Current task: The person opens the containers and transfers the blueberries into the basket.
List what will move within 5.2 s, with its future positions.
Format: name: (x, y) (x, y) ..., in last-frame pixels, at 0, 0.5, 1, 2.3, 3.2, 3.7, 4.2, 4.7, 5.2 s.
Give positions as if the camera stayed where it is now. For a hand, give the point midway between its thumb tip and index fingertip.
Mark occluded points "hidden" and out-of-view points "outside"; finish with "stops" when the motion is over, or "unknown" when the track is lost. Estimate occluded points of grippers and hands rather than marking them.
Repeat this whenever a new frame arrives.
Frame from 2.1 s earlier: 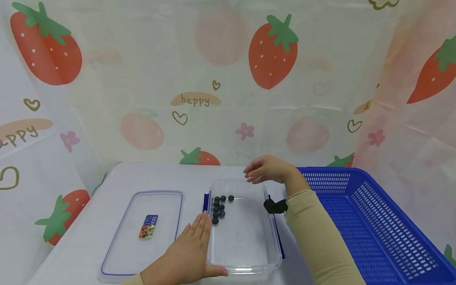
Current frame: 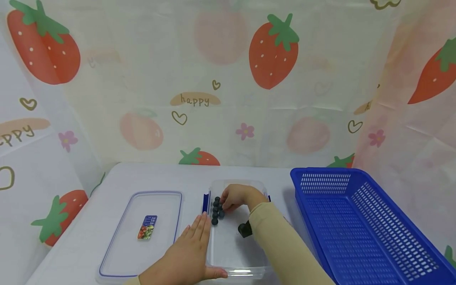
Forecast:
dark blueberry: (221, 207) (222, 207) (223, 206) (232, 181) (293, 164) (320, 181) (329, 197) (330, 204) (317, 218)
right hand: (220, 203) (221, 201) (222, 201) (230, 178) (286, 164) (312, 180) (319, 193) (320, 201) (324, 199)

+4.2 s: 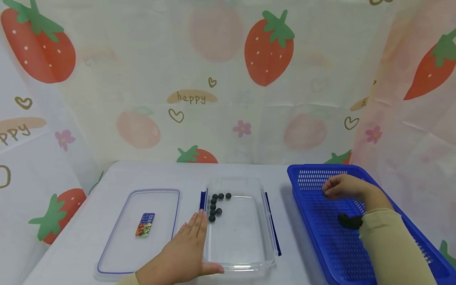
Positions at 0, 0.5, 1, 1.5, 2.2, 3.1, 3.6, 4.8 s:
dark blueberry: (325, 193) (326, 201) (313, 215) hidden hidden hidden hidden hidden
right hand: (316, 190) (317, 198) (320, 196) (321, 186) (298, 170) (249, 168) (225, 180) (216, 197)

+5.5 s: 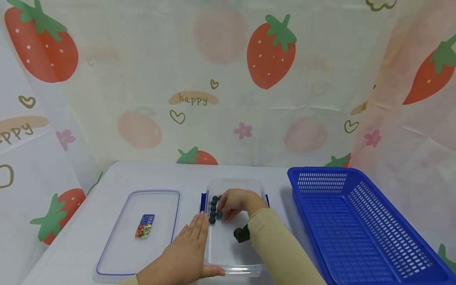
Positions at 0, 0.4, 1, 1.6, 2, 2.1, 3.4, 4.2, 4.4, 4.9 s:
dark blueberry: (219, 215) (219, 215) (220, 214) (221, 205) (226, 192) (231, 188) (315, 180) (332, 201) (334, 206) (320, 206)
right hand: (219, 207) (219, 209) (219, 208) (219, 199) (225, 189) (228, 185) (307, 177) (322, 197) (325, 200) (327, 198)

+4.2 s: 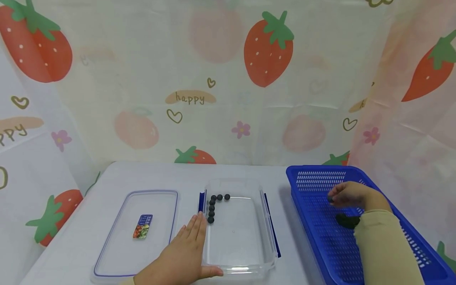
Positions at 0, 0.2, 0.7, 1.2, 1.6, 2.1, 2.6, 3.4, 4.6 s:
dark blueberry: (331, 199) (332, 205) (319, 204) stops
dark blueberry: (227, 197) (227, 197) (227, 197) (227, 197) (227, 197) (227, 197) (227, 197) (227, 197) (223, 206)
right hand: (321, 195) (323, 198) (326, 196) (321, 184) (309, 172) (283, 167) (256, 170) (225, 187) (223, 197)

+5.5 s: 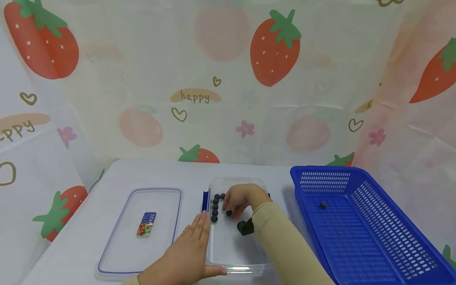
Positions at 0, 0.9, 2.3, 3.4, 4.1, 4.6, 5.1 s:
dark blueberry: (229, 213) (227, 211) (249, 175) (320, 181) (338, 201) (341, 214) (331, 215)
right hand: (224, 205) (224, 206) (245, 173) (311, 179) (327, 199) (329, 209) (332, 211)

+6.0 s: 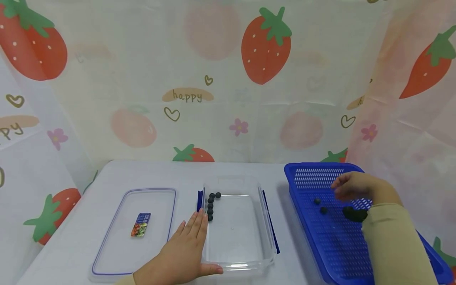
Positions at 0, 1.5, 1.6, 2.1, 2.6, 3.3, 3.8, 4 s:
right hand: (323, 188) (235, 170) (229, 173) (212, 195) (212, 210) (210, 214) (208, 211) (209, 208)

